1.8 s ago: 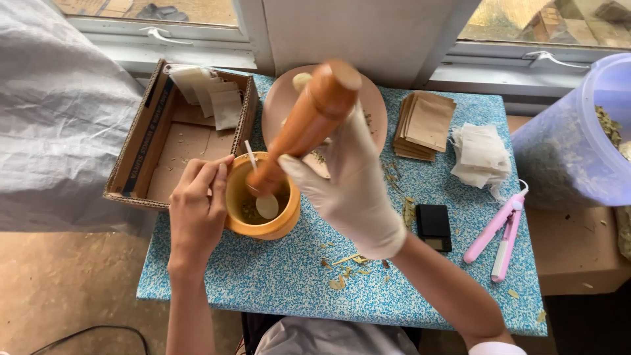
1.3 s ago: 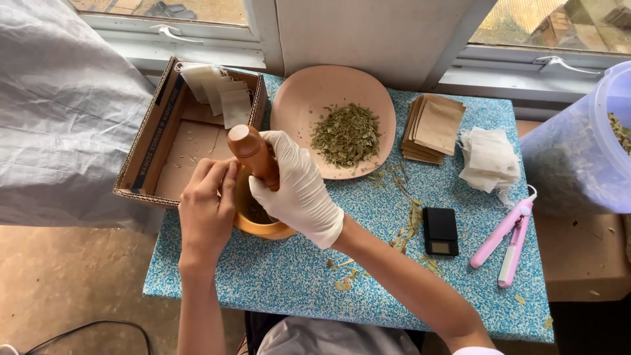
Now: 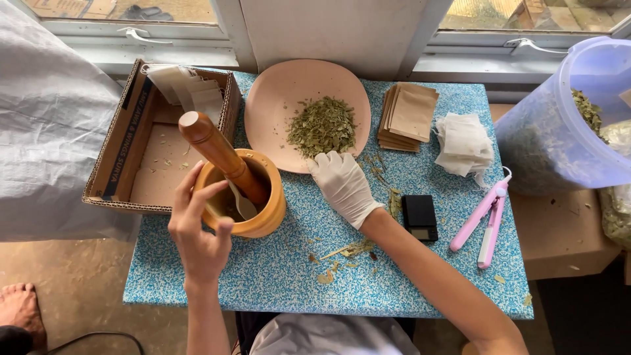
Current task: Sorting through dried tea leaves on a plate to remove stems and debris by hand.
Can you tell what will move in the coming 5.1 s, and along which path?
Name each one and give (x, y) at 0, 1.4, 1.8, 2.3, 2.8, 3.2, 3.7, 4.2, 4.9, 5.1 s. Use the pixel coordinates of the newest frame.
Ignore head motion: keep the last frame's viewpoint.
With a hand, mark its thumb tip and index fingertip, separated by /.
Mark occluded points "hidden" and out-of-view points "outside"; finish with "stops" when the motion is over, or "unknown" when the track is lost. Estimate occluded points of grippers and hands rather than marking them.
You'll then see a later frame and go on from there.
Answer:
wooden mortar: (240, 194) (228, 220) stops
pink plate: (308, 116) (324, 133) (335, 154) (341, 186) stops
pile of dried tea leaves: (322, 127) (340, 143) (352, 166) (363, 198) (363, 198) (363, 198) (356, 203) (356, 200) (351, 199) (350, 198)
small black digital scale: (419, 217) (419, 217) (419, 217) (419, 217) (418, 216) (422, 201) (430, 200) stops
left hand: (230, 227)/(225, 181) (313, 296)/(311, 278) (331, 203)/(348, 180) (351, 206)/(369, 183) (331, 201)/(359, 173) (338, 195)/(358, 174) (327, 188)/(342, 173) (330, 190)/(340, 195) (319, 181)/(333, 178) (324, 182)/(339, 179)
right hand: (318, 165)/(312, 158) (338, 177)/(338, 188) (345, 204)/(351, 210) (342, 253)/(341, 246) (410, 217)/(412, 192) (416, 193)/(416, 170) (350, 191)/(343, 167) (370, 188)/(362, 181) (355, 193)/(348, 188) (356, 186)/(350, 184)

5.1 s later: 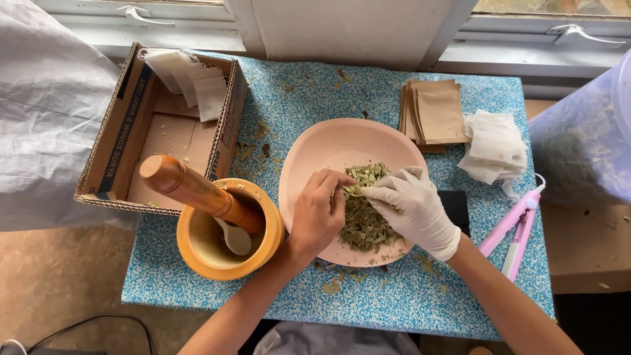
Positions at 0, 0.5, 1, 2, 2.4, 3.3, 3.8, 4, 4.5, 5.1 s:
left hand: (336, 189)/(353, 187) (317, 178)/(334, 169) (303, 168)/(315, 159) (350, 179)/(348, 184) (343, 173)/(340, 171) (347, 161)/(346, 166) (333, 147)/(330, 136) (342, 181)/(347, 170) (344, 198)/(349, 192) (345, 195)/(354, 188)
right hand: (372, 194)/(365, 193) (354, 221)/(357, 212) (321, 204)/(330, 190) (351, 189)/(353, 182) (363, 180)/(363, 174) (379, 167)/(381, 154) (383, 168)/(379, 163) (374, 187)/(366, 177) (371, 194)/(363, 173) (395, 210)/(397, 192)

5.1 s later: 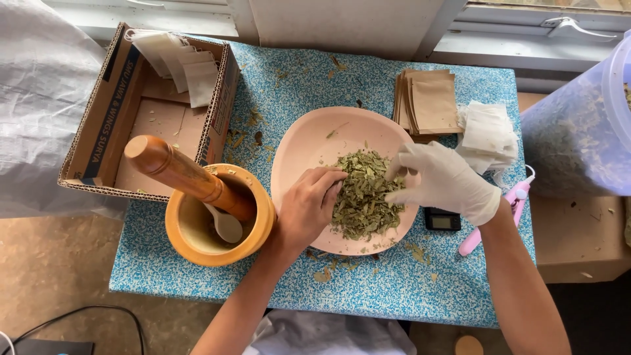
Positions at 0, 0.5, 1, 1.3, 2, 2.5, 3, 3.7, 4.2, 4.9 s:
left hand: (338, 183)/(347, 176) (343, 205)/(368, 194) (336, 193)/(352, 182) (333, 189)/(349, 181) (352, 190)/(353, 182) (347, 182)/(345, 182) (326, 137)/(330, 137) (342, 190)/(349, 179) (347, 191)/(349, 186) (352, 185)/(355, 172)
right hand: (387, 198)/(389, 180) (388, 186)/(388, 182) (375, 189)/(379, 180) (381, 178)/(369, 169) (361, 192)/(362, 189) (372, 181)/(374, 175) (371, 176)/(373, 169) (363, 192)/(361, 178) (371, 187)/(368, 183) (375, 168)/(369, 157)

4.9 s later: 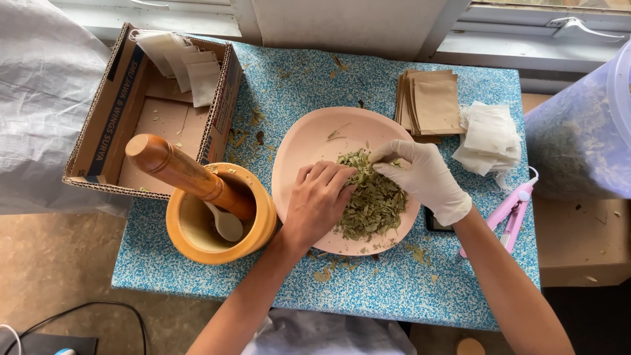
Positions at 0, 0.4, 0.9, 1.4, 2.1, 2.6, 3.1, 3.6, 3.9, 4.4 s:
left hand: (352, 186)/(355, 172) (359, 186)/(357, 167) (358, 179)/(361, 169) (358, 176)/(355, 171) (333, 138)/(330, 138) (323, 144)/(328, 130) (324, 149)/(334, 135) (330, 150)/(340, 137) (336, 155)/(343, 139) (357, 174)/(361, 161)
right hand: (375, 169)/(370, 158) (373, 165)/(370, 153) (362, 171)/(359, 155) (359, 173)/(357, 158) (366, 162)/(365, 147) (364, 169)/(369, 151) (360, 183)/(360, 176) (386, 220)/(397, 197) (367, 209)/(371, 201) (373, 173)/(372, 165)

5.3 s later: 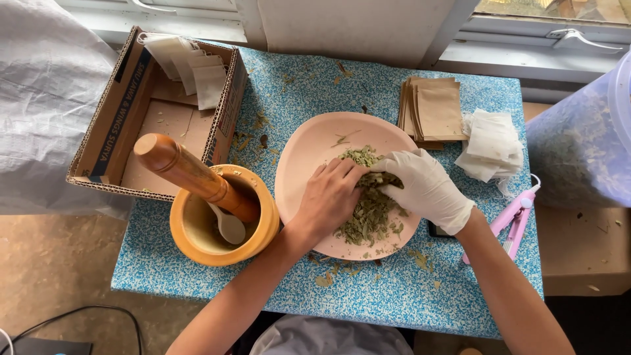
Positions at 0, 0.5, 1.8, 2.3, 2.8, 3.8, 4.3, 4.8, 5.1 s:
left hand: (355, 185)/(364, 173) (355, 180)/(364, 174) (374, 190)/(371, 190) (370, 192)/(369, 190) (362, 170)/(361, 173) (342, 183)/(350, 171) (344, 184)/(358, 179) (334, 176)/(361, 168) (339, 177)/(360, 170)
right hand: (383, 189)/(376, 169) (384, 180)/(370, 163) (385, 182)/(382, 175) (378, 191)/(374, 181) (388, 174)/(387, 167) (371, 195)/(370, 186) (375, 187)/(371, 175) (366, 218)/(376, 189) (368, 199)/(374, 195)

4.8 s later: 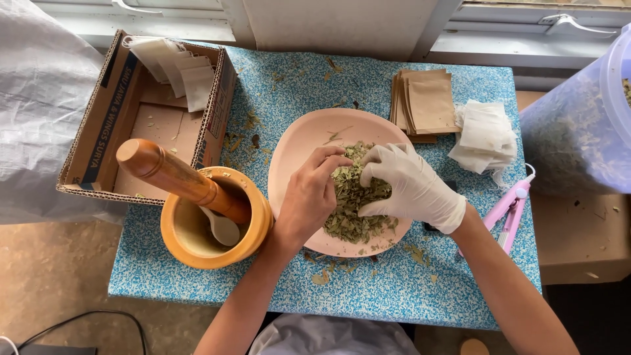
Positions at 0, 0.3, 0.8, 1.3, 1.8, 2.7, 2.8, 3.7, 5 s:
left hand: (325, 174)/(351, 165) (330, 174)/(351, 167) (355, 198)/(355, 181) (350, 205)/(350, 185) (357, 197)/(356, 182) (337, 136)/(335, 139) (332, 131)/(329, 134) (316, 159)/(333, 141) (344, 184)/(337, 185)
right hand: (359, 215)/(368, 185) (361, 196)/(367, 191) (369, 183)/(365, 180) (364, 194)/(362, 185) (366, 184)/(368, 181) (367, 180)/(373, 177) (367, 180)/(373, 176) (366, 179)/(373, 175) (374, 187)/(367, 169)

